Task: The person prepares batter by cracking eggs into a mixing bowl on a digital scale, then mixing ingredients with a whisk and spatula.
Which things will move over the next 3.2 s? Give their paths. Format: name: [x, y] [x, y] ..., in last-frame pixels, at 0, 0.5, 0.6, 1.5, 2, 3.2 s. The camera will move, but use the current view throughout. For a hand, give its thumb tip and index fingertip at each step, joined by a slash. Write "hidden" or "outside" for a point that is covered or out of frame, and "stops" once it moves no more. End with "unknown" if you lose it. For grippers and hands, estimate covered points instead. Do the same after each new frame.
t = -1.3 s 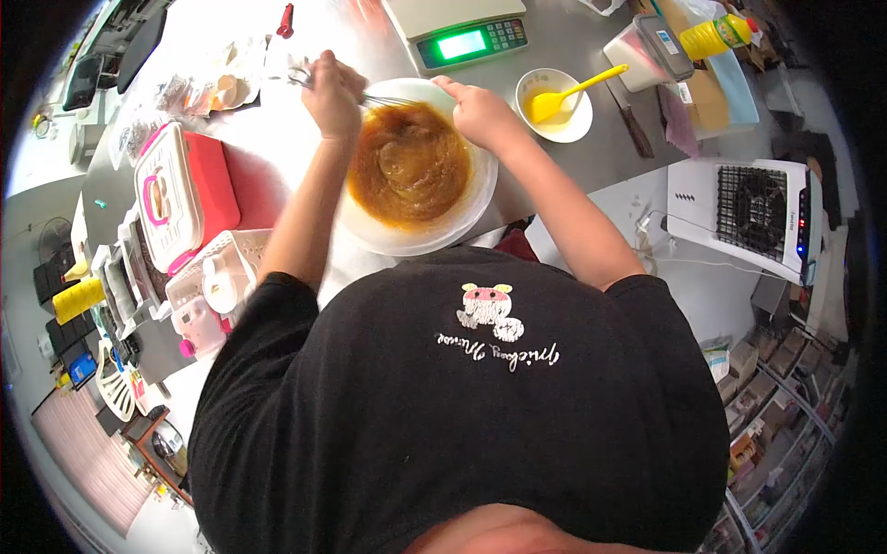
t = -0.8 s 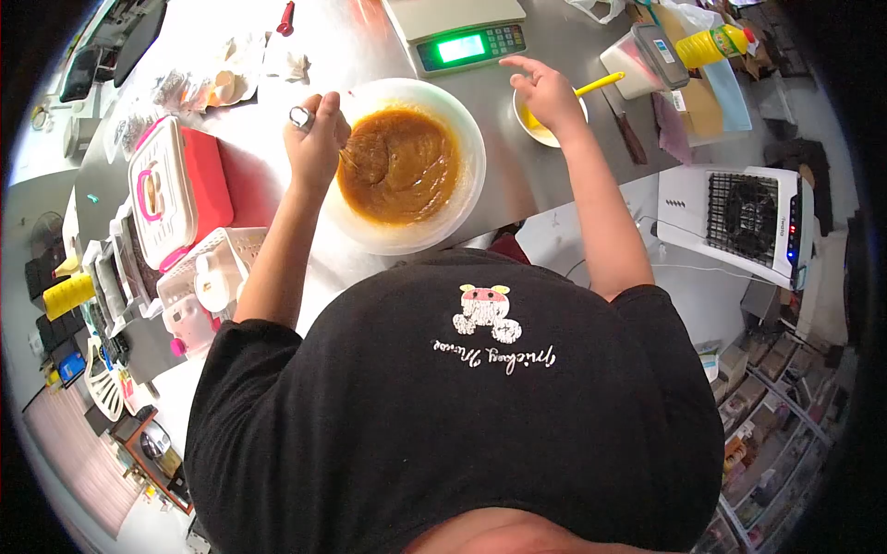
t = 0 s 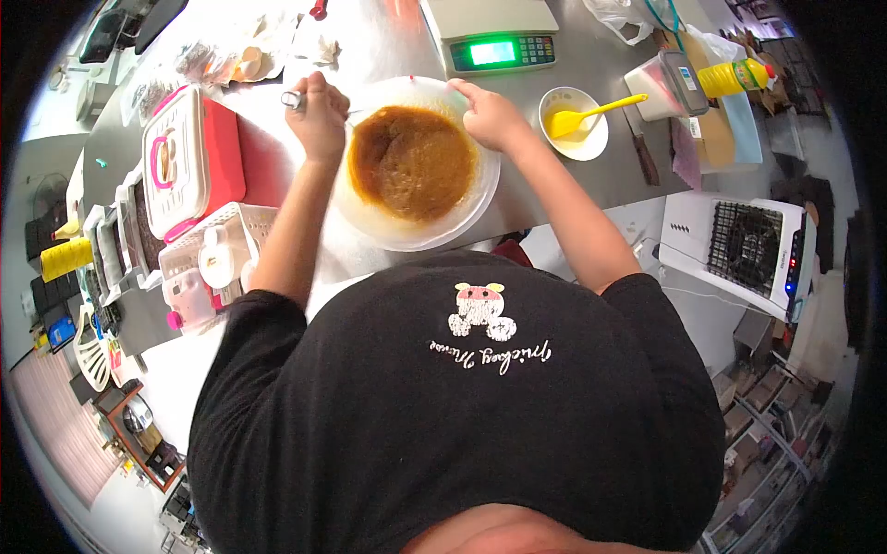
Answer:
metal whisk: [344, 116] [400, 125] [361, 132] [370, 89] [369, 157] [449, 146]
large white mixing bowl of batter: [414, 163] [429, 157] [432, 160] [432, 151] [439, 157] [439, 157]
left hand: [312, 75]/[323, 96] [378, 81]/[381, 103] [363, 67]/[361, 91] [342, 37]/[355, 66] [338, 117]/[338, 126] [567, 138]/[566, 142]
right hand: [474, 112]/[452, 85] [488, 113]/[473, 84] [491, 114]/[475, 85] [495, 108]/[478, 81] [555, 92]/[544, 77] [656, 100]/[640, 94]

